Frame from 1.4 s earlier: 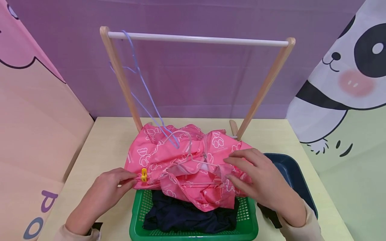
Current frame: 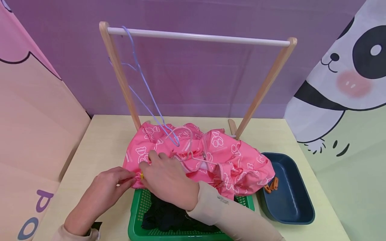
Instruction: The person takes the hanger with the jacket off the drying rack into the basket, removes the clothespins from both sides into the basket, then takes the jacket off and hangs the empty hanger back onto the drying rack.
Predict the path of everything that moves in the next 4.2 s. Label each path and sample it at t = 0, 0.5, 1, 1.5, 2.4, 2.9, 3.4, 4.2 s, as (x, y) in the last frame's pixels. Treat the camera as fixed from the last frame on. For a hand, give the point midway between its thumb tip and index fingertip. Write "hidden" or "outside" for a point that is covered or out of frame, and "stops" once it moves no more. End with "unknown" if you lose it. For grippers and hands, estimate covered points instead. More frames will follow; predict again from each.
pink patterned jacket: (202, 161) (202, 161) (202, 162) (196, 148) (198, 164) stops
yellow clothespin: (142, 176) (150, 176) (160, 176) (170, 176) (269, 160) (282, 174) (277, 174) hidden
pink wire hanger: (192, 155) (192, 156) (192, 156) (190, 143) (191, 158) (190, 157) (191, 158) (193, 160)
right hand: (140, 174) (141, 177) (139, 175) (167, 175) (268, 162) (277, 174) (275, 171) (235, 178)

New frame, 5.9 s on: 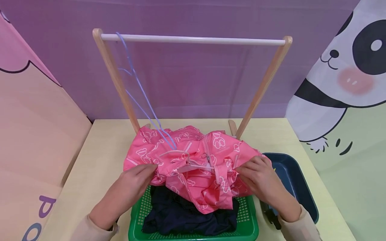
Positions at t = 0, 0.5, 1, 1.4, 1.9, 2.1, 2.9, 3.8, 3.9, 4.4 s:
pink wire hanger: (192, 164) (187, 163) (184, 160) (184, 160) (184, 160) (184, 160) (187, 155) (185, 153) (187, 153) (221, 144)
left hand: (154, 173) (145, 169) (138, 169) (135, 168) (134, 168) (133, 168) (138, 165) (143, 165) (142, 165) (138, 169)
right hand: (231, 175) (246, 172) (258, 166) (259, 165) (258, 166) (255, 167) (238, 181) (197, 158) (201, 156) (238, 142)

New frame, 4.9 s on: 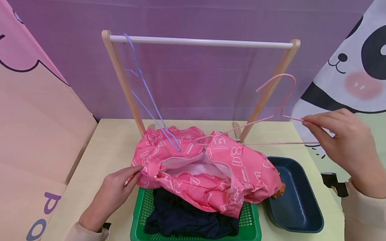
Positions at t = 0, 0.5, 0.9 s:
pink wire hanger: (274, 126) (236, 95) (208, 81)
right hand: (295, 124) (256, 97) (227, 83)

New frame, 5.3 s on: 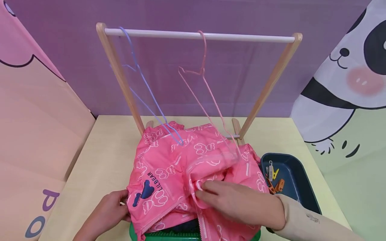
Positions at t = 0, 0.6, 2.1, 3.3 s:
pink patterned jacket: (190, 175) (186, 175) (189, 180) (176, 179)
right hand: (199, 205) (188, 206) (233, 156) (177, 187)

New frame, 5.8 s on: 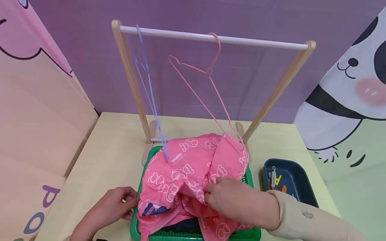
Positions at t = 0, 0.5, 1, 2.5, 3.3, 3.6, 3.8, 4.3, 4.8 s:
pink patterned jacket: hidden (199, 186) (193, 185) (200, 189) (198, 191) (199, 191) (198, 190) (198, 190) (196, 195)

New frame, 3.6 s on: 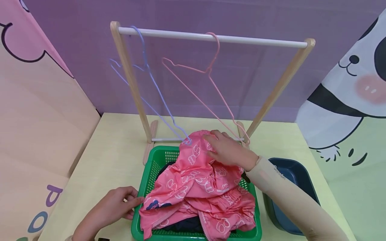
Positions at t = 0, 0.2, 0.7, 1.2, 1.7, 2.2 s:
right hand: (199, 146) (198, 142) (199, 146) (203, 180) (195, 213) (191, 200)

